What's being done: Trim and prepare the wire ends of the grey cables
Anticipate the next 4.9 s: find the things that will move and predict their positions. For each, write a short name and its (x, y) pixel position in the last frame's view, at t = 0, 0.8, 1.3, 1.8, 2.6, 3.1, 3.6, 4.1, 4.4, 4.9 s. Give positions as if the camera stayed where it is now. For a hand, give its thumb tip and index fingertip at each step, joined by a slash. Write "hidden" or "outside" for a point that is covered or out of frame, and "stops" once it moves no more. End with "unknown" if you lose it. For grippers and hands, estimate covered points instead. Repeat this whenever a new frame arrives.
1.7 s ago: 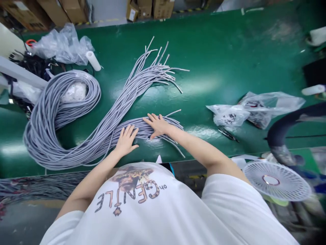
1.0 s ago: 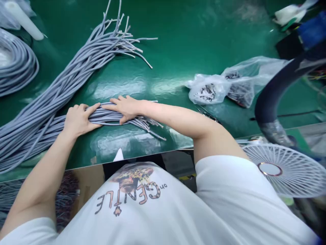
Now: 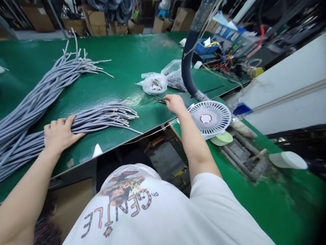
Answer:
bundle of grey cables: (57, 133) (66, 123) (66, 123) (66, 123) (44, 137) (52, 130) (53, 129) (51, 130) (46, 134) (35, 144)
small clear plastic bag of black and white pieces: (154, 84) (151, 79) (144, 87) (150, 83) (139, 81) (139, 81) (139, 81) (139, 81) (139, 81) (139, 86)
black snips: (161, 100) (161, 100) (161, 100) (161, 100) (154, 103) (144, 111) stops
thin metal pick: hidden hidden hidden hidden hidden (157, 100) (154, 101) (154, 108) (155, 102) (157, 101)
left hand: (86, 130)/(74, 116) (85, 121)/(83, 105) (137, 90)/(140, 88) (137, 87)/(141, 82) (87, 117)/(86, 113) (87, 114)/(87, 114) (89, 115)/(89, 113) (90, 115)/(90, 114) (89, 115)/(88, 113) (90, 114)/(91, 115)
right hand: (167, 100)/(163, 100) (155, 89)/(153, 91) (150, 89)/(148, 88) (164, 94)/(159, 88) (157, 104)/(153, 104) (160, 103)/(156, 100) (157, 101)/(156, 101) (158, 106)/(154, 102) (157, 105)/(153, 100) (148, 99)/(148, 100)

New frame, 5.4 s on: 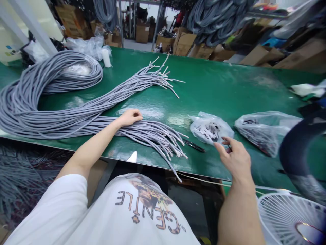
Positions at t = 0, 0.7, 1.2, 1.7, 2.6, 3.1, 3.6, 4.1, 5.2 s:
bundle of grey cables: (102, 125) (149, 123) stops
single grey cable: hidden (159, 127) (174, 135) (173, 139) (171, 141) (170, 141) (170, 141) (168, 144) (171, 142)
thin metal pick: (227, 145) (205, 145) (211, 149) (196, 152) (185, 155) (192, 151) stops
left hand: (143, 119)/(141, 119) (173, 130)/(173, 129) (195, 140)/(195, 138) (194, 143)/(190, 143) (188, 144)/(185, 146) (189, 143)/(185, 145) (187, 143)/(185, 145) (187, 147)/(186, 149) (188, 143)/(187, 144)
right hand: (216, 142)/(217, 138) (206, 146)/(200, 146) (213, 152)/(206, 148) (198, 157)/(193, 151) (191, 160)/(183, 154) (194, 155)/(188, 150) (197, 157)/(191, 151) (193, 154)/(186, 150) (196, 156)/(189, 152)

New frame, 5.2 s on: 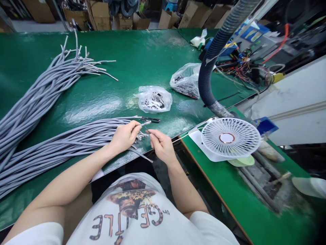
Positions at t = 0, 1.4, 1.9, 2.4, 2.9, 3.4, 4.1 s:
thin metal pick: (147, 131) (146, 127) (144, 125) stops
left hand: (140, 126)/(141, 127) (138, 119)/(139, 125) (142, 120)/(140, 128) stops
right hand: (151, 135)/(145, 133) (150, 132)/(144, 129) (147, 129)/(142, 126) (147, 129)/(141, 127) stops

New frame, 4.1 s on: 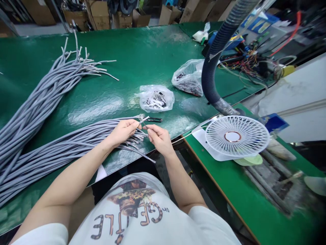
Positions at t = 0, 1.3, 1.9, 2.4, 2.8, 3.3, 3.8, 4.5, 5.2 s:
single grey cable: (126, 130) (128, 131) (129, 132) (128, 134) (128, 134) (129, 135) (129, 137) (129, 134) (128, 134)
thin metal pick: (144, 127) (145, 126) (163, 132) (159, 137) (158, 136) (157, 136) (152, 133) (156, 133) (155, 133)
left hand: (143, 121)/(141, 129) (144, 124)/(141, 131) (143, 128)/(143, 133) (144, 133)/(143, 132) (144, 133)/(142, 133) (143, 134)/(143, 132) (144, 135)/(143, 134) (143, 131)/(143, 132) (143, 132)/(144, 133)
right hand: (148, 129)/(143, 129) (147, 128)/(143, 130) (166, 137)/(160, 134) (162, 139)/(158, 140) (161, 138)/(157, 140) (160, 138)/(157, 140) (155, 133)/(155, 136) (161, 135)/(155, 134) (158, 134)/(156, 136)

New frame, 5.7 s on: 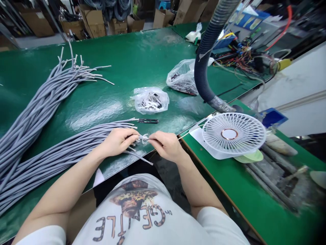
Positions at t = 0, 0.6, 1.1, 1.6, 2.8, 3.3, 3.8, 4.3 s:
single grey cable: (122, 140) (122, 140) (122, 141) (124, 140) (121, 138) (120, 142) (113, 136) (112, 135)
thin metal pick: (147, 139) (150, 137) (149, 138) (151, 140) hidden hidden (170, 121) hidden
left hand: (138, 137)/(139, 139) (137, 138)/(141, 138) (136, 139)/(145, 138) (138, 137)/(147, 131) (136, 138)/(139, 116) (135, 146)/(143, 127) (129, 139)/(131, 110) (130, 138)/(131, 109)
right hand: (150, 141)/(149, 143) (150, 136)/(152, 138) (152, 137)/(152, 139) (154, 144)/(151, 142) (145, 146)/(144, 126) (138, 145)/(145, 150) (150, 129)/(142, 124) (132, 132)/(140, 138)

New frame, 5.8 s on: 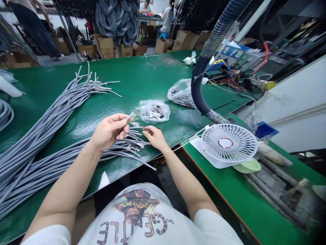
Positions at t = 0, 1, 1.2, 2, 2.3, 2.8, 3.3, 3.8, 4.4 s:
single grey cable: (113, 129) (122, 137) (124, 138) (124, 139) (127, 143) (128, 143) (129, 145) (128, 137) (129, 145)
black snips: (147, 130) (162, 134) (155, 137) (152, 137) (183, 126) (155, 148) (160, 139) (166, 135) (156, 140)
left hand: (129, 120)/(131, 121) (139, 125)/(135, 137) (141, 127)/(136, 139) (143, 128)/(137, 140) (148, 135)/(141, 147) (149, 136)/(140, 148) (149, 144)/(143, 153) (146, 131)/(142, 140) (149, 148)/(146, 156)
right hand: (144, 132)/(143, 132) (158, 134)/(154, 134) (151, 139)/(146, 142) (149, 139)/(144, 142) (174, 125)/(169, 126) (153, 141)/(152, 144) (152, 142)/(152, 144) (155, 135)/(149, 131) (151, 143)/(153, 146)

